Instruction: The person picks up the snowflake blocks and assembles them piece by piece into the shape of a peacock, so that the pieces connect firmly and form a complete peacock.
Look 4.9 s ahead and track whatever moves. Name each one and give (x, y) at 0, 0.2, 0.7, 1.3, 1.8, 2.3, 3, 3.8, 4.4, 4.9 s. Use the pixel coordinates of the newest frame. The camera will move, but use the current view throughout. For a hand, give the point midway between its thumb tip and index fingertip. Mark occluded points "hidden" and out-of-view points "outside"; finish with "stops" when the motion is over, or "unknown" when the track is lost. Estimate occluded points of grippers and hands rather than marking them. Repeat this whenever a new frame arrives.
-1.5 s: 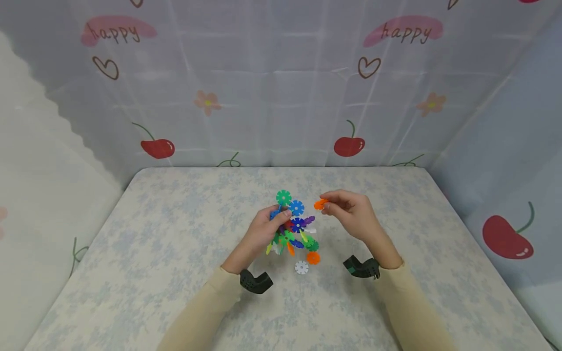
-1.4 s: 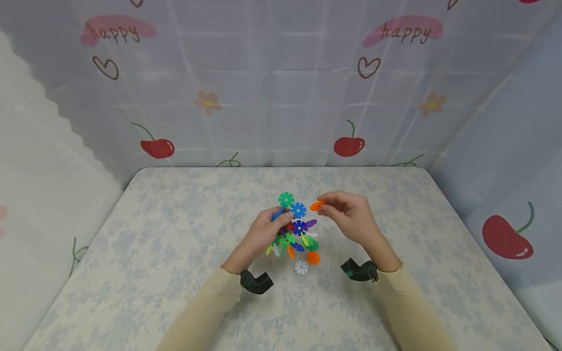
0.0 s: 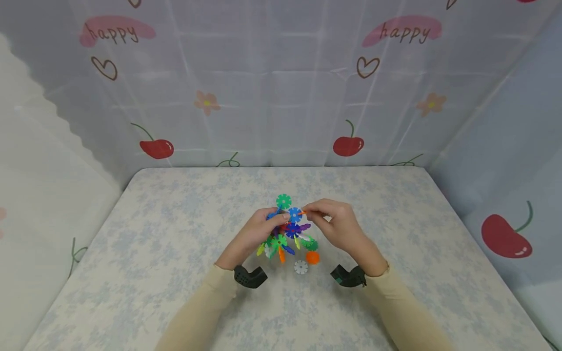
multicolored snowflake block peacock tail: (284, 232) (276, 221) (276, 212) (279, 215) (281, 223) (284, 230) (284, 240) (278, 217) (272, 203) (294, 200)
orange snowflake block: (304, 213) (292, 197) (279, 184) (276, 184) (287, 192) (295, 200) (297, 209) (274, 185) (249, 181) (261, 197)
red snowflake block: hidden (291, 228) (293, 232) (296, 236) (301, 223) (307, 207) (300, 218) (283, 189) (260, 179) (268, 192)
left hand: (288, 221) (280, 206) (275, 200) (275, 203) (282, 208) (286, 213) (292, 225) (277, 205) (266, 195) (283, 208)
right hand: (308, 212) (309, 206) (291, 241) (298, 239) (303, 235) (310, 211) (304, 221) (306, 208) (284, 226) (298, 214)

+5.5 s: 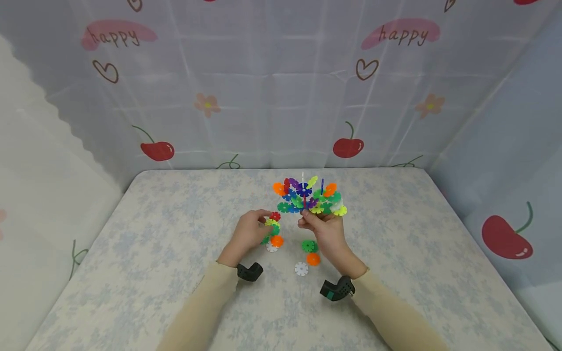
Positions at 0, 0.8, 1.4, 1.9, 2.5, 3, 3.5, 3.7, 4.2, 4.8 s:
orange snowflake block: (278, 189) (275, 192) (275, 191) (274, 191) (273, 195) (273, 195) (272, 198) (272, 198) (277, 201) (276, 199)
green snowflake block: hidden (284, 236) (271, 203) (274, 202) (274, 204) (275, 205) (275, 206) (275, 207) (279, 210) (279, 210)
left hand: (275, 221) (285, 232) (274, 206) (275, 206) (277, 208) (278, 208) (279, 209) (279, 209) (283, 214) (281, 214)

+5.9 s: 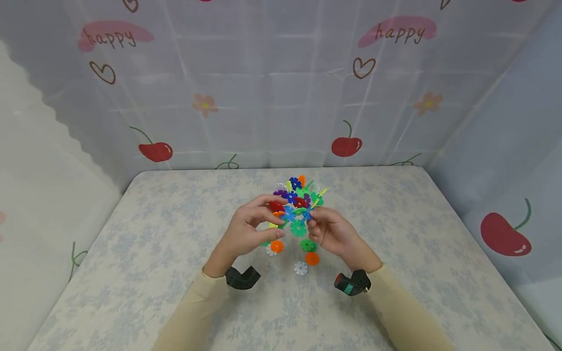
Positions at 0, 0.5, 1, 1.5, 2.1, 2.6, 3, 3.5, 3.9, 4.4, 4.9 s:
multicolored snowflake block peacock tail: (298, 203) (295, 204) (299, 198) (312, 192) (312, 190) (312, 192) (306, 196) (305, 197) (304, 200) (316, 191) (312, 192)
orange snowflake block: (278, 214) (278, 212) (269, 201) (280, 183) (280, 182) (280, 182) (278, 186) (276, 186) (275, 187) (290, 176) (286, 180)
red snowflake block: (276, 207) (274, 207) (274, 192) (288, 178) (289, 177) (289, 176) (286, 181) (286, 181) (284, 182) (299, 173) (295, 175)
green snowflake block: hidden hidden (272, 211) (278, 193) (279, 193) (279, 193) (277, 196) (275, 195) (272, 196) (286, 184) (283, 189)
light green snowflake block: (268, 236) (268, 236) (268, 236) (269, 236) (275, 216) (276, 201) (274, 206) (271, 206) (271, 208) (283, 190) (279, 194)
left hand: (287, 230) (285, 227) (276, 215) (273, 227) (275, 216) (276, 202) (277, 203) (286, 211) (287, 211) (272, 206) (270, 241)
right hand: (315, 217) (312, 216) (309, 214) (310, 206) (313, 207) (313, 208) (310, 213) (306, 216) (304, 217) (316, 209) (313, 209)

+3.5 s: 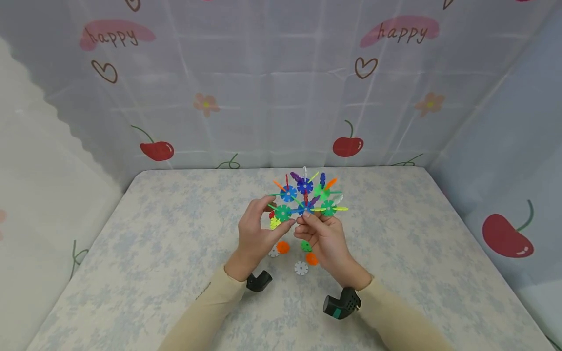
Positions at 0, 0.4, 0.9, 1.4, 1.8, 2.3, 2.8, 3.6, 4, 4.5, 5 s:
multicolored snowflake block peacock tail: (306, 197) (305, 200) (317, 191) (314, 192) (312, 192) (314, 192) (314, 192) (315, 194) (315, 194) (315, 195) (320, 191)
orange snowflake block: (278, 185) (276, 187) (291, 176) (287, 179) (286, 179) (287, 178) (287, 178) (288, 181) (288, 181) (287, 182) (292, 179)
red snowflake block: (287, 180) (286, 182) (301, 172) (296, 175) (295, 174) (296, 173) (296, 173) (297, 176) (296, 177) (296, 177) (301, 173)
green snowflake block: (276, 195) (273, 196) (287, 184) (284, 188) (283, 188) (283, 187) (283, 188) (284, 190) (284, 191) (284, 191) (289, 187)
light green snowflake block: (272, 206) (272, 207) (284, 190) (280, 194) (280, 194) (280, 195) (280, 195) (281, 201) (281, 202) (280, 201) hidden
green snowflake block: (266, 242) (266, 242) (266, 242) (266, 239) (274, 228) (274, 203) (277, 205) (280, 211) (281, 213) (281, 212) (282, 207)
left hand: (287, 210) (288, 211) (273, 206) (271, 241) (274, 228) (276, 203) (280, 208) (284, 212) (285, 213) (285, 211) (284, 208)
right hand: (307, 216) (305, 217) (317, 209) (315, 209) (314, 209) (314, 208) (314, 208) (314, 211) (315, 211) (314, 210) (321, 209)

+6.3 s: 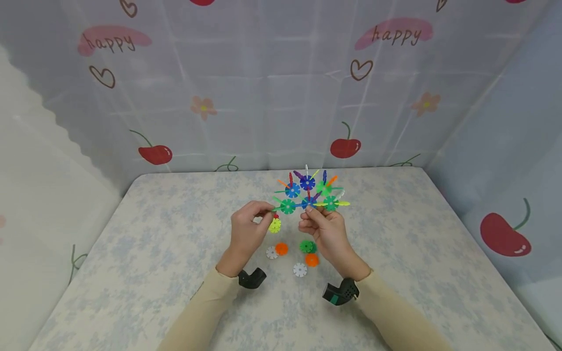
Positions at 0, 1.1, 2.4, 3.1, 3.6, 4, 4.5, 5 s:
multicolored snowflake block peacock tail: (308, 194) (311, 209) stops
orange snowflake block: (282, 183) (295, 202) stops
green snowflake block: (279, 192) (291, 208) stops
yellow snowflake block: (275, 225) (275, 227) (269, 239) (278, 222) (286, 222) (288, 228) (276, 213) (276, 213)
light green snowflake block: (306, 246) (306, 246) (308, 240) (299, 224) (297, 223) (297, 228) (285, 217) (280, 223)
red snowflake block: (275, 216) (275, 216) (270, 230) hidden hidden hidden (272, 231) (272, 231)
left hand: (276, 210) (279, 238) (276, 238) (286, 230) (292, 232) (294, 234) (281, 219) (278, 216)
right hand: (313, 210) (315, 218) (303, 243) (302, 219) (303, 218) (301, 223) (300, 226) (307, 248)

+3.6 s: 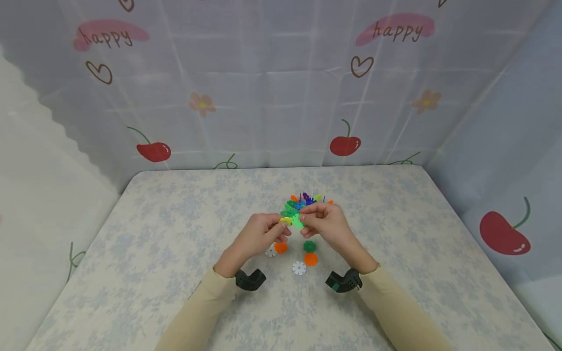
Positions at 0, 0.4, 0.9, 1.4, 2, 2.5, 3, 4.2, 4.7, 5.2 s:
yellow snowflake block: (285, 220) (287, 226) (275, 211) (276, 212) (278, 213) (283, 220) (284, 224) (285, 229) (281, 223) (280, 221)
light green snowflake block: (297, 221) (297, 226) (285, 216) (280, 221) (280, 225) (283, 232) (283, 236) (281, 238) (275, 232) (273, 230)
dark green snowflake block: (309, 247) (309, 247) (309, 247) (308, 243) (296, 221) (294, 221) (294, 225) (291, 227) (289, 224) (286, 225)
left hand: (291, 230) (293, 232) (281, 217) (278, 214) (281, 217) (285, 222) (285, 224) (285, 228) (283, 220) (283, 219)
right hand: (302, 216) (301, 222) (300, 224) (306, 247) (302, 219) (300, 221) (297, 227) (292, 232) stops

